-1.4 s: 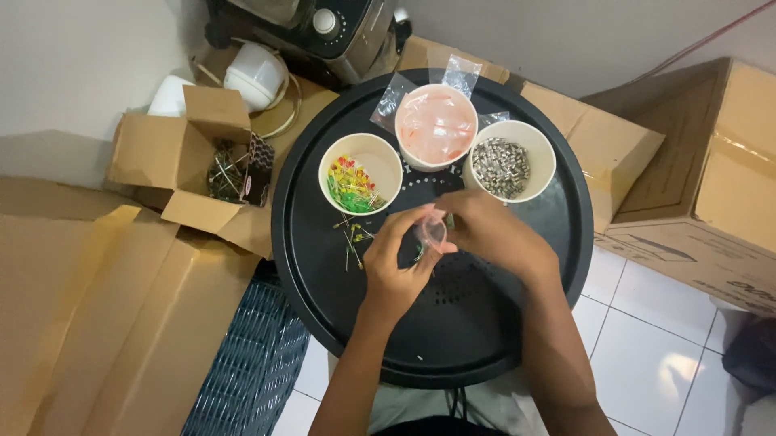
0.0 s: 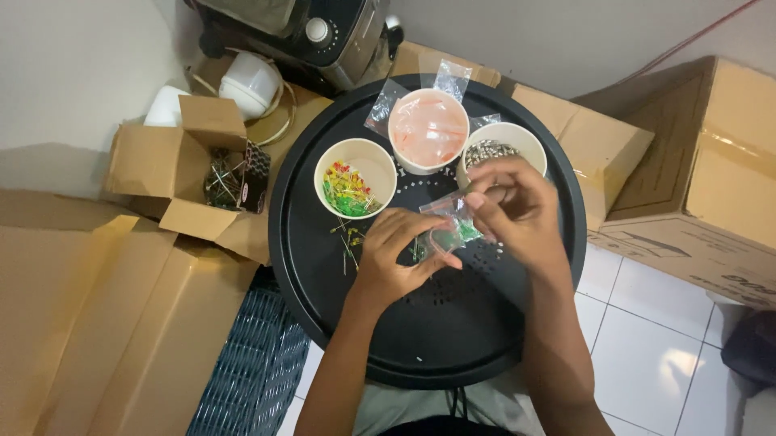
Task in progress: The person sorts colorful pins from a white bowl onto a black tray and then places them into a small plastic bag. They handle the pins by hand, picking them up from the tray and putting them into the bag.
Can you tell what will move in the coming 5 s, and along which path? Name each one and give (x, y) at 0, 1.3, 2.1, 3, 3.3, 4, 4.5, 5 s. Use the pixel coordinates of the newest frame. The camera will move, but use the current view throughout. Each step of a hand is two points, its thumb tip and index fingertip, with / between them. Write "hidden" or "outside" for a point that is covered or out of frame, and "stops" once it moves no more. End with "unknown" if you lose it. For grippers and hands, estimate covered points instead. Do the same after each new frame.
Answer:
small clear zip bag with red strip: (441, 239) (430, 235) (428, 240) (429, 235) (427, 231) (427, 232) (417, 230) (421, 229)
left hand: (463, 257)/(448, 218) (451, 246)/(435, 211) (454, 253)/(436, 209) (452, 255)/(434, 210) (449, 247)/(428, 207) (451, 248)/(428, 205) (443, 248)/(419, 207) (446, 250)/(425, 206)
right hand: (469, 195)/(472, 170) (452, 184)/(460, 220) (411, 257)/(415, 251) (450, 193)/(449, 194) (443, 200)/(440, 195) (431, 213)/(428, 215) (434, 235)/(431, 237) (455, 281)/(461, 286)

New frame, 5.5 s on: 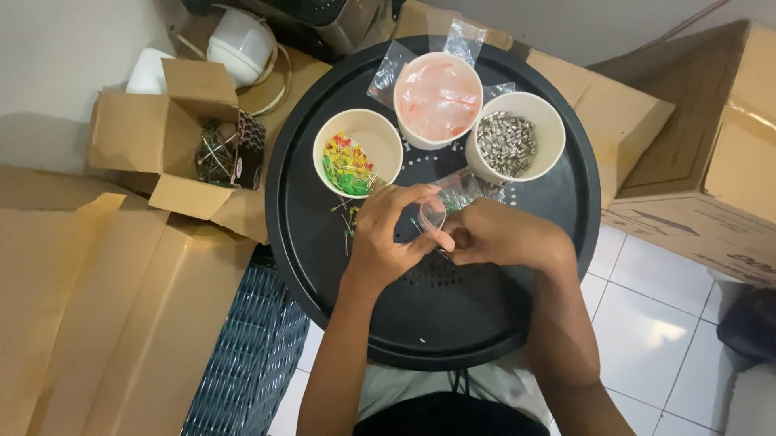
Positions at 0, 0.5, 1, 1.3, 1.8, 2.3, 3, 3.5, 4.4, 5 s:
small clear zip bag with red strip: (432, 214) (441, 220) (444, 220) (438, 217) (436, 219) (439, 228) stops
left hand: (453, 233)/(438, 185) (463, 246)/(446, 194) (466, 237)/(450, 193) (459, 234)/(444, 196) (461, 228)/(444, 199) (468, 244)/(446, 202) (462, 235)/(438, 197) (464, 237)/(444, 197) (463, 237)/(442, 198) (468, 245)/(447, 199)
right hand: (455, 259)/(460, 250) (460, 178)/(460, 168) (451, 206)/(455, 198) (465, 176)/(459, 185) (425, 229)/(424, 226) (423, 199)/(422, 195) (484, 217)/(451, 178) (436, 212)/(427, 207) (415, 228)/(412, 219) (477, 182)/(476, 158)

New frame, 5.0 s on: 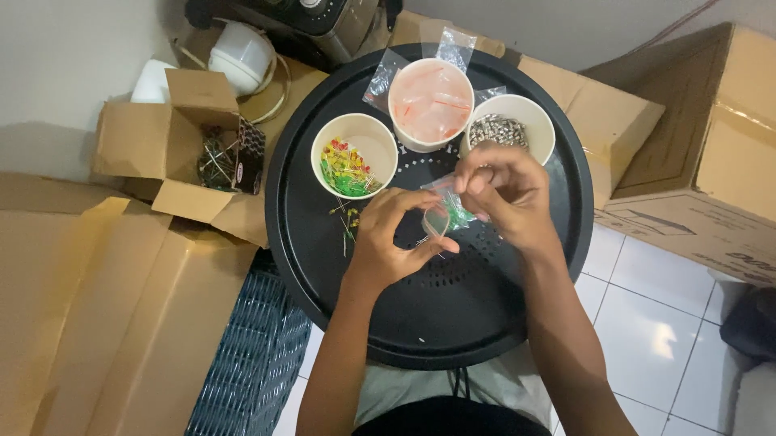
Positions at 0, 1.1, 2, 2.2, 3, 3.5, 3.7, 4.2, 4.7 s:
right hand: (470, 180)/(468, 156) (424, 214)/(419, 204) (433, 225)/(427, 218) (436, 193)/(426, 175) (459, 191)/(456, 178) (436, 235)/(438, 236) (427, 243)/(429, 241) (461, 183)/(468, 157) (437, 214)/(447, 206)

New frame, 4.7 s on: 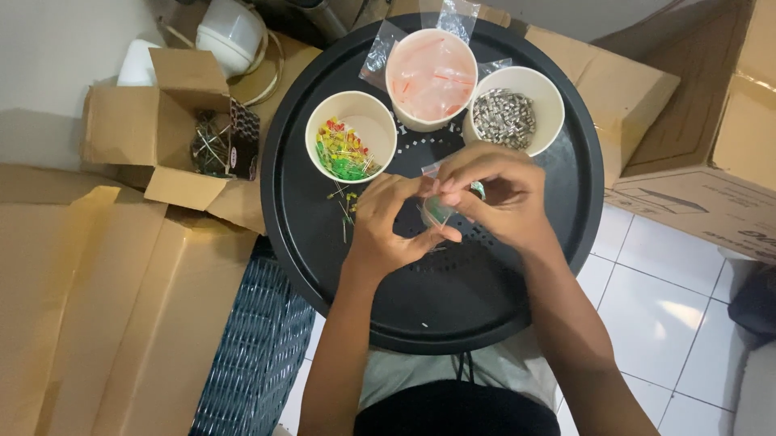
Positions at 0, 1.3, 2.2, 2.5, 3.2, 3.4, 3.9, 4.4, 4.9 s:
green-headed pin: hidden hidden hidden (437, 253) (466, 143) (476, 150) (458, 177) (441, 207) hidden
right hand: (436, 197)/(447, 188) (446, 149)/(444, 144) (429, 186)/(445, 207) (439, 247)/(437, 238) (467, 156)/(479, 140) (481, 166)/(477, 162) (467, 185)/(454, 177) (444, 200)/(444, 191) (449, 206)/(445, 173)

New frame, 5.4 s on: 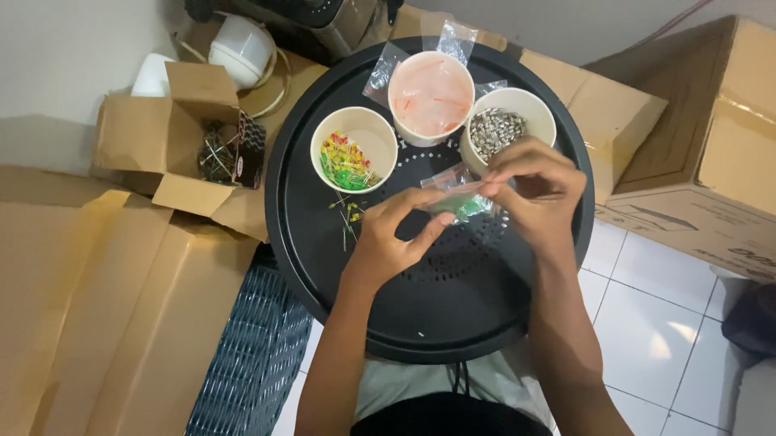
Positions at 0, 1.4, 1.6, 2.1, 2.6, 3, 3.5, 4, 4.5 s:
small clear zip bag with red strip: (458, 203) (446, 212) (444, 212) (445, 212) (448, 215) (445, 217) (442, 216) (442, 216) (433, 212)
left hand: (452, 217)/(447, 193) (429, 207)/(431, 203) (428, 205)/(430, 203) (433, 207)/(435, 205) (437, 210)/(438, 210) (436, 209)/(442, 208) (434, 212)/(434, 209) (432, 214)/(429, 211) (419, 210)/(416, 207)
right hand: (475, 184)/(488, 179) (455, 212)/(458, 198) (453, 211)/(458, 205) (451, 206)/(452, 198) (449, 212)/(447, 204) (445, 215)/(440, 203) (435, 210)/(436, 208) (430, 216)/(434, 210) (445, 204)/(447, 202)

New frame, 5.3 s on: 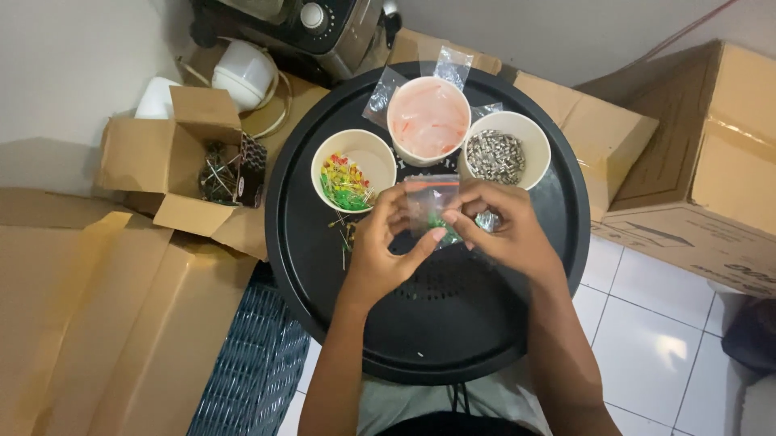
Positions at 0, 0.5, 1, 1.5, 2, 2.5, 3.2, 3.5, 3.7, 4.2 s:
small clear zip bag with red strip: (433, 208) (433, 214) (426, 214) (429, 218) (423, 200) (429, 206) (421, 225) (415, 221) stops
left hand: (443, 232)/(420, 186) (431, 232)/(410, 189) (428, 229)/(418, 214) (429, 234)/(421, 216) (423, 213)/(417, 199) (425, 223)/(426, 207) (418, 231)/(421, 207) (384, 225)/(400, 203) (296, 235)/(312, 215) (335, 258)/(334, 243)
right hand: (445, 216)/(447, 212) (446, 228)/(460, 216) (440, 240)/(441, 213) (446, 231)/(446, 223) (438, 206)/(428, 192) (441, 223)/(434, 212) (429, 231)/(435, 233) (418, 217)/(416, 208) (380, 239)/(379, 230) (360, 246)/(359, 237)

